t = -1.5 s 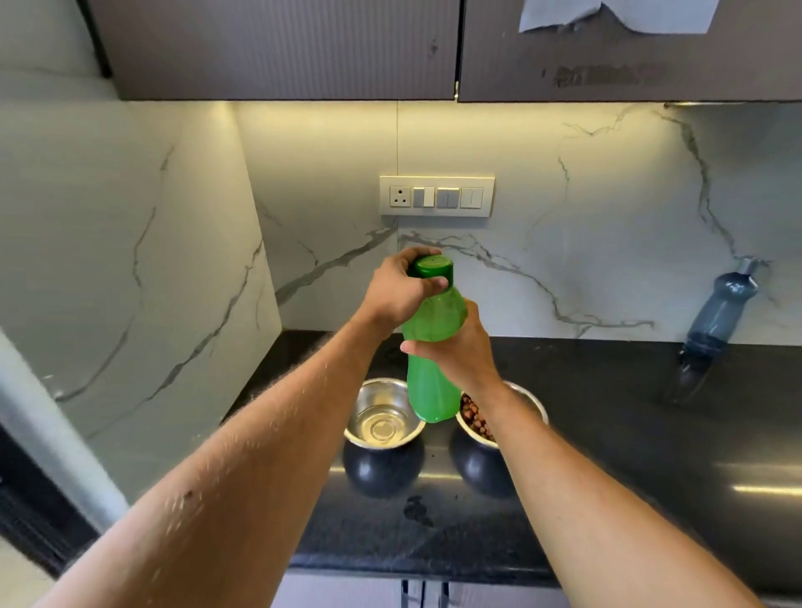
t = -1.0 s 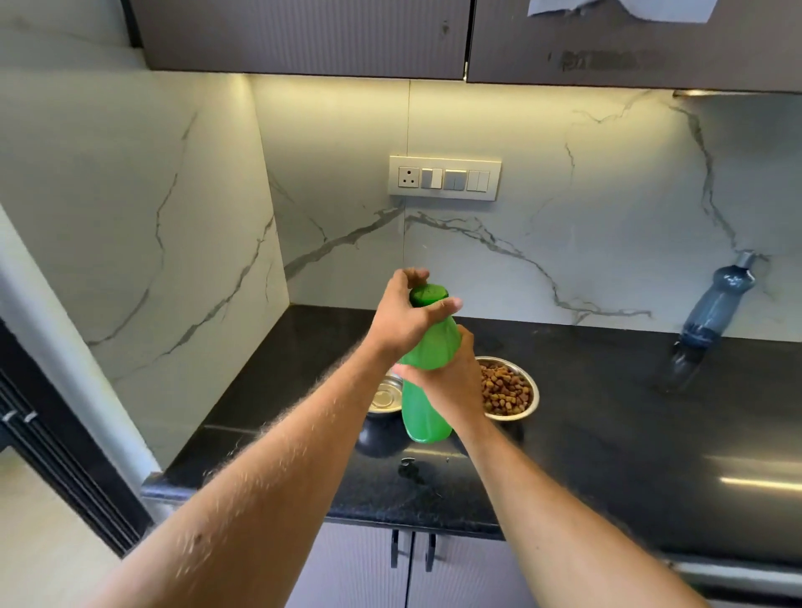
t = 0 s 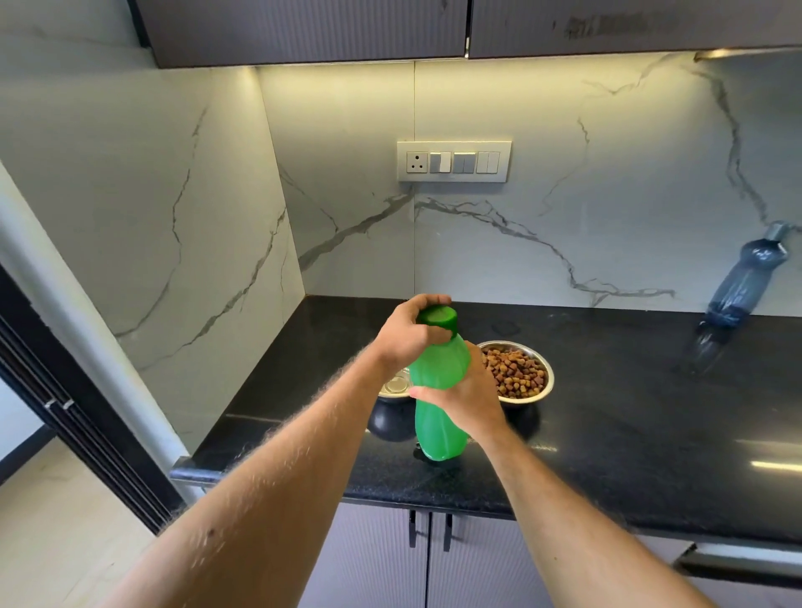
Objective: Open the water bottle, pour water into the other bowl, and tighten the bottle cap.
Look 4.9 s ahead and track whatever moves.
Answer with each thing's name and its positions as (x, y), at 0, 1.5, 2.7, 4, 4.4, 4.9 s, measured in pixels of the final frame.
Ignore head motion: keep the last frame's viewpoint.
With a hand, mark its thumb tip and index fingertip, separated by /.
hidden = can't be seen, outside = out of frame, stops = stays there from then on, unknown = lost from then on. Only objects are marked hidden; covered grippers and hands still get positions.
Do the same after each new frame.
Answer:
left hand: (455, 338)/(450, 306) (457, 349)/(448, 317) (448, 347)/(445, 320) (449, 342)/(433, 309) (459, 335)/(428, 288) (463, 334)/(444, 303)
right hand: (407, 392)/(446, 346) (408, 409)/(449, 361) (410, 405)/(450, 359) stops

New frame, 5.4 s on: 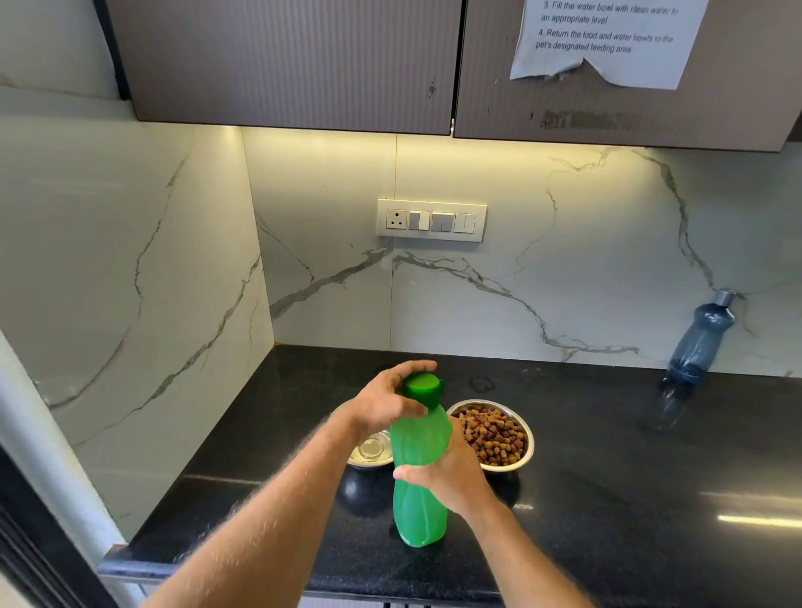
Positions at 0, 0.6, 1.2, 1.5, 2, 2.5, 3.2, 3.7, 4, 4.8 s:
green plastic water bottle: (421, 465) (421, 464) (419, 463) (421, 464) (421, 462) (416, 458) (416, 460) (417, 479) (423, 476) (428, 484)
green bottle cap: (422, 387) (419, 387) (420, 381) (406, 358) (342, 410) (310, 459) (307, 480) (306, 483) (311, 495) (311, 495)
left hand: (431, 415)/(435, 367) (430, 414)/(425, 376) (449, 391)/(414, 373) (432, 350)/(402, 354) (358, 408)/(348, 394) (328, 472)/(302, 443) (321, 468)/(301, 442) (317, 475)/(318, 463) (309, 436)/(315, 427) (328, 429)/(334, 413)
right hand: (391, 477)/(425, 421) (391, 478)/(425, 423) (389, 480)/(423, 419) (391, 479)/(427, 423) (391, 479)/(431, 423) (385, 472)/(427, 422) (383, 474)/(437, 422) (386, 496)/(426, 432) (389, 482)/(428, 428) (387, 486)/(425, 429)

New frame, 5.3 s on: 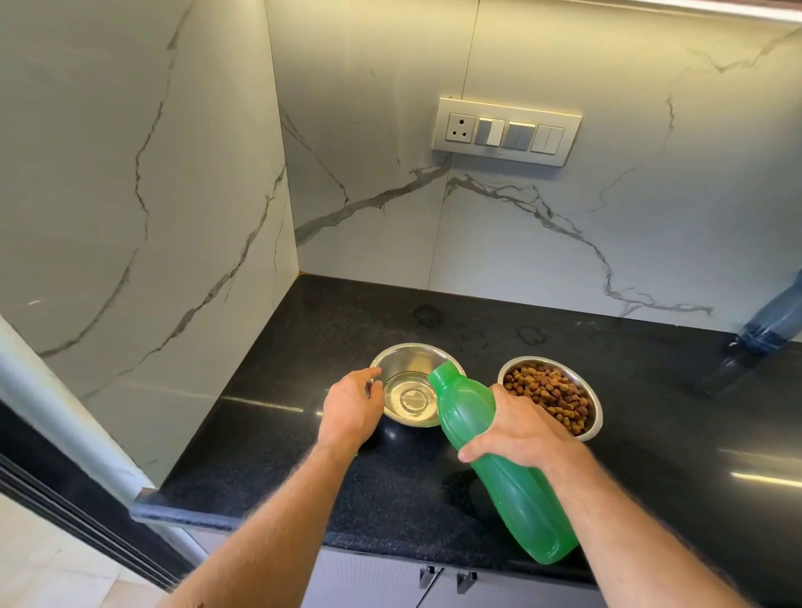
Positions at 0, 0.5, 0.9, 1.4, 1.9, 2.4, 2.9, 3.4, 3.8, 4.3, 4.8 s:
green plastic water bottle: (499, 463) (504, 458) (509, 453) (510, 457) (515, 460) (513, 457) (509, 451) (511, 452) (511, 454) (513, 458) (513, 461)
right hand: (458, 463)/(484, 410) (467, 459)/(490, 406) (473, 454)/(492, 399) (475, 455)/(495, 402) (479, 458)/(499, 408) (477, 455)/(499, 404) (474, 450)/(496, 400) (475, 451)/(497, 401) (476, 453)/(496, 404) stops

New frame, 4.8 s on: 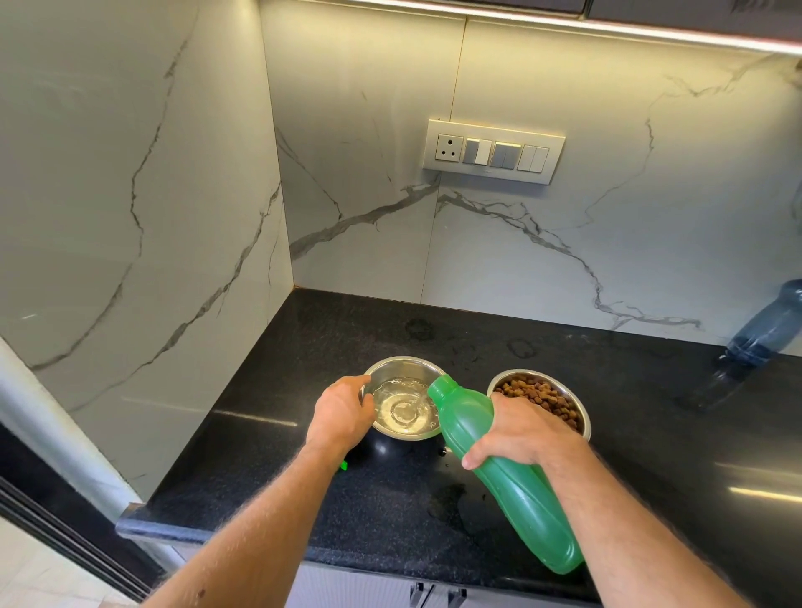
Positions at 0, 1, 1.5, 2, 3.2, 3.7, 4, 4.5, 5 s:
left hand: (366, 392)/(368, 373) (366, 396)/(365, 375) (366, 396)/(365, 375) (363, 399)/(362, 379) (363, 406)/(366, 393) stops

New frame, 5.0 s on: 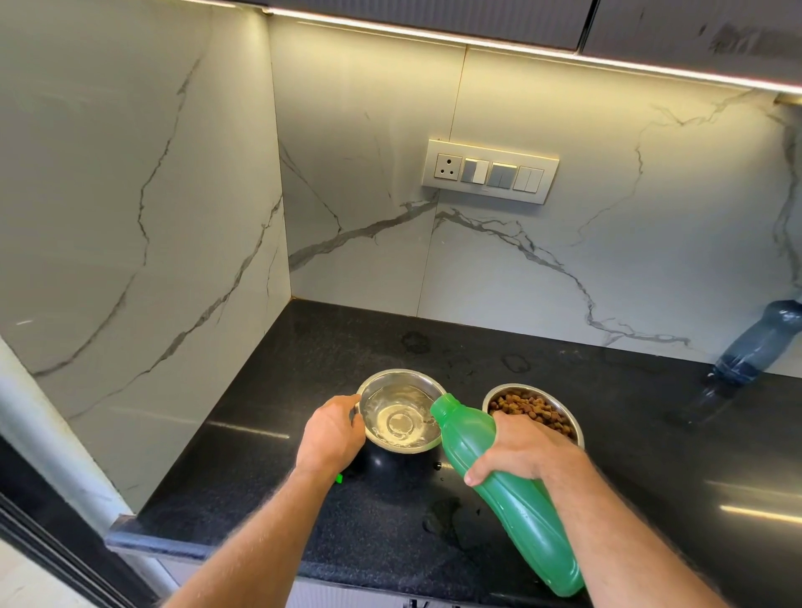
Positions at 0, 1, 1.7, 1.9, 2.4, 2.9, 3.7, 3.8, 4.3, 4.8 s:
green plastic water bottle: (503, 493) (504, 489) (503, 488) (503, 490) (500, 496) (494, 497) (496, 495) (496, 495) (484, 483) (463, 451)
left hand: (359, 411)/(365, 401) (355, 409)/(360, 398) (354, 409)/(363, 399) (354, 411)/(363, 399) (352, 414)/(360, 400) (345, 416)/(347, 397) (345, 414)/(346, 393) (345, 414)/(346, 394) (345, 422)/(347, 405) (344, 441)/(347, 422)
right hand: (468, 486)/(487, 444) (467, 486)/(485, 447) (466, 485)/(485, 446) (467, 487)/(484, 448) (464, 492)/(484, 451) (456, 494)/(476, 455) (461, 490)/(477, 452) (460, 490)/(477, 450) (448, 483)/(468, 431) (431, 451)/(459, 398)

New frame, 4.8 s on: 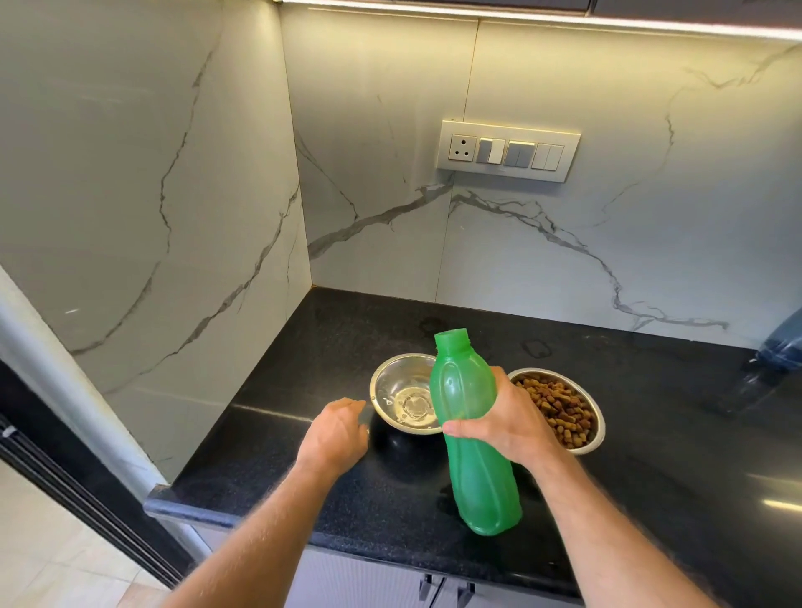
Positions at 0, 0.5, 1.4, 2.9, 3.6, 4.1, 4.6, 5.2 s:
green plastic water bottle: (474, 431) (468, 423) (483, 441) (483, 459) stops
green bottle cap: (354, 449) (356, 441) (381, 418) (508, 397) (518, 396) (518, 402) (518, 407) (524, 413)
left hand: (359, 421)/(363, 403) (368, 442)/(355, 411) (398, 416)/(384, 390) (521, 424)/(504, 358) (547, 417)/(493, 360) (529, 425)/(491, 351) (491, 411)/(486, 382) (550, 428)/(485, 373)
right hand: (441, 430)/(471, 380) (440, 428)/(478, 371) (455, 454)/(503, 394) (449, 478)/(503, 406) (451, 477)/(510, 405) (452, 479)/(509, 408) stops

